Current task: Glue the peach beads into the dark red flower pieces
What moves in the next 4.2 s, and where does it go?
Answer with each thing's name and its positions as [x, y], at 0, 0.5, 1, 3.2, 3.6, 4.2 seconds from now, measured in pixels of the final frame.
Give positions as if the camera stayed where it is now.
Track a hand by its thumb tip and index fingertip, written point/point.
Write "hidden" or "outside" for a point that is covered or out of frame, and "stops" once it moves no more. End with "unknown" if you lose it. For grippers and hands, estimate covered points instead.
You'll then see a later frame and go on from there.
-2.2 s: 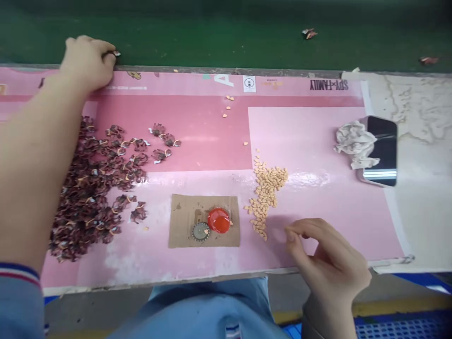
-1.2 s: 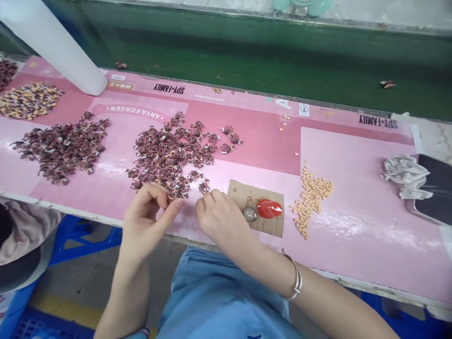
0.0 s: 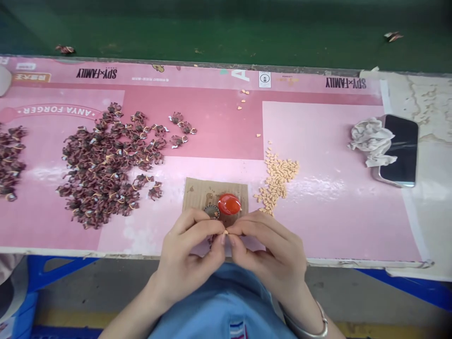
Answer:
dark red plastic piece: [212, 240] [203, 208] [199, 211] [227, 43] stops
peach bead: [226, 232] [243, 206] [239, 207] hidden hidden hidden
peach bead: hidden hidden hidden hidden [284, 191] [230, 236]
left hand: [215, 229]/[226, 236] [203, 222]/[213, 214] [195, 224]/[206, 218] unknown
right hand: [232, 227]/[228, 238] [251, 204]/[243, 213] [247, 208]/[240, 215] [293, 196]/[286, 197] [293, 193]/[286, 200] [240, 230]/[232, 241]

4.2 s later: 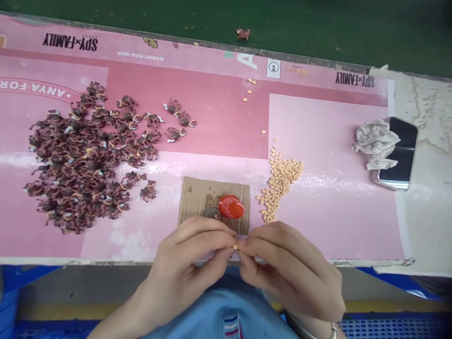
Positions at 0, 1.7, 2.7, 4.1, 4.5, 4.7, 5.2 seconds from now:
dark red plastic piece: hidden [198, 222] [203, 235] outside stops
dark red plastic piece: [173, 107] [173, 107] [173, 107] [169, 112] [150, 153] [137, 185] hidden
peach bead: [235, 247] [244, 211] [212, 237] hidden hidden hidden hidden
left hand: [224, 241]/[239, 250] [200, 230]/[201, 233] [191, 271]/[212, 272] [179, 116]/[169, 115] unknown
right hand: [246, 239]/[239, 253] [255, 211]/[250, 222] [226, 248]/[210, 241] [330, 210]/[318, 209] [291, 220]/[285, 217] [284, 231]/[280, 229] [284, 234]/[276, 236]

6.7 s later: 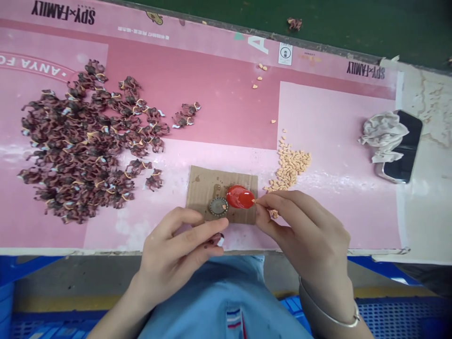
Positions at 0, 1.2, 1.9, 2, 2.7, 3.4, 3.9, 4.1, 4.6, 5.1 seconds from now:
dark red plastic piece: [215, 241] [221, 228] [207, 41] outside outside stops
dark red plastic piece: [181, 121] [181, 121] [181, 121] [181, 121] [189, 120] [198, 107] hidden hidden hidden hidden
peach bead: [255, 201] [223, 226] hidden hidden hidden hidden hidden hidden hidden hidden
peach bead: hidden hidden hidden hidden hidden hidden [260, 243] [232, 244] [225, 229] [230, 236]
left hand: [215, 240]/[226, 224] [206, 245]/[215, 239] [183, 25]/[186, 56] outside/[177, 15] [195, 114]/[187, 114] [207, 118]/[206, 113] [229, 228]/[241, 242] [223, 239]/[240, 254] [213, 229]/[236, 235] [213, 233]/[233, 241]
right hand: [265, 199]/[257, 209] [234, 229]/[223, 235] [342, 217]/[348, 207] [341, 213]/[343, 206] [328, 204]/[317, 200] [288, 207]/[283, 207] [272, 235]/[267, 241] [248, 253]/[236, 246] [244, 241]/[227, 233] [243, 230]/[234, 236]

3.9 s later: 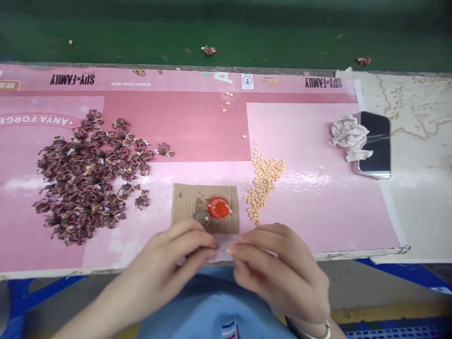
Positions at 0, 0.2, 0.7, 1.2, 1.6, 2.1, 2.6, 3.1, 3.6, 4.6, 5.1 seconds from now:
dark red plastic piece: hidden hidden hidden hidden hidden hidden [169, 239] [171, 245] [178, 246] [183, 240] [150, 78]
peach bead: [229, 250] [205, 253] [200, 239] [204, 245] [206, 245] [226, 207] [221, 216] [232, 214] [232, 209] [207, 242] hidden
left hand: [201, 238]/[212, 250] [200, 249]/[213, 261] [193, 240]/[210, 244] [192, 244]/[208, 250] [196, 243]/[211, 248] [195, 249]/[203, 249] [180, 244]/[177, 230] [185, 250]/[182, 233] [190, 249]/[186, 237] [199, 238]/[186, 243] [153, 85]/[150, 75]
right hand: [242, 241]/[233, 247] [215, 259]/[205, 254] [214, 249]/[201, 243] [214, 239]/[205, 245] [213, 238]/[206, 247] [233, 207]/[225, 211] [230, 214]/[224, 219] [239, 211]/[233, 217] [239, 207]/[234, 213] [221, 243]/[204, 240] [336, 218]/[329, 202]

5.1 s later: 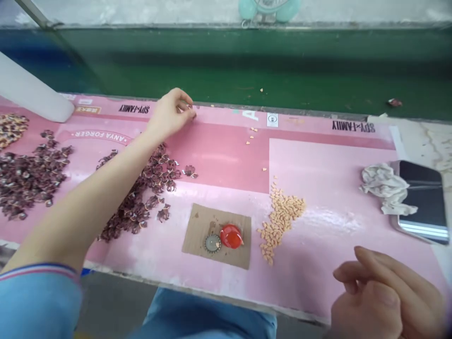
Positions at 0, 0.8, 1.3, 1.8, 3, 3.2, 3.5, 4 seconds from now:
dark red plastic piece: [192, 114] [357, 133] stops
dark red plastic piece: [190, 171] [190, 174] [181, 194] hidden hidden hidden [193, 272] [194, 259]
peach bead: hidden hidden hidden hidden [229, 288] [229, 284] [248, 242] hidden
left hand: [192, 117]/[192, 110] [191, 176]/[194, 176] [188, 201]/[180, 192] unknown
right hand: [365, 281]/[357, 260] [298, 261]/[291, 263] [277, 263]/[273, 263] [276, 261]/[275, 260] [241, 280]/[234, 292] [237, 279]/[232, 290] [255, 244]/[249, 250] [252, 241]/[243, 245]

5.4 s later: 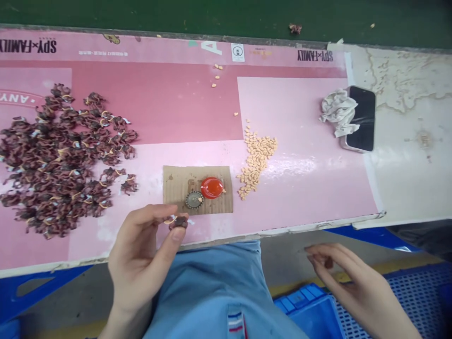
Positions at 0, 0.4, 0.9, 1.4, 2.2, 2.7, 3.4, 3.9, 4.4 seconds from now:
dark red plastic piece: [179, 222] [185, 233] [186, 228] [200, 235] [182, 217] [192, 230] [195, 189] [119, 12] [137, 4]
peach bead: hidden hidden hidden [232, 206] [220, 191] [202, 228] hidden hidden hidden
left hand: [181, 226]/[170, 210] [180, 232]/[177, 219] [183, 228]/[180, 214] [203, 228]/[220, 229] [183, 221]/[184, 202] [185, 227]/[185, 221] [187, 190]/[189, 184] [123, 17]/[118, 18] [123, 112]/[122, 115]
right hand: [311, 261]/[305, 259] [265, 197]/[265, 192] [260, 188]/[254, 190] [240, 202]/[234, 211] [230, 193]/[220, 197] [212, 212]/[205, 230] [262, 201]/[254, 178] unknown

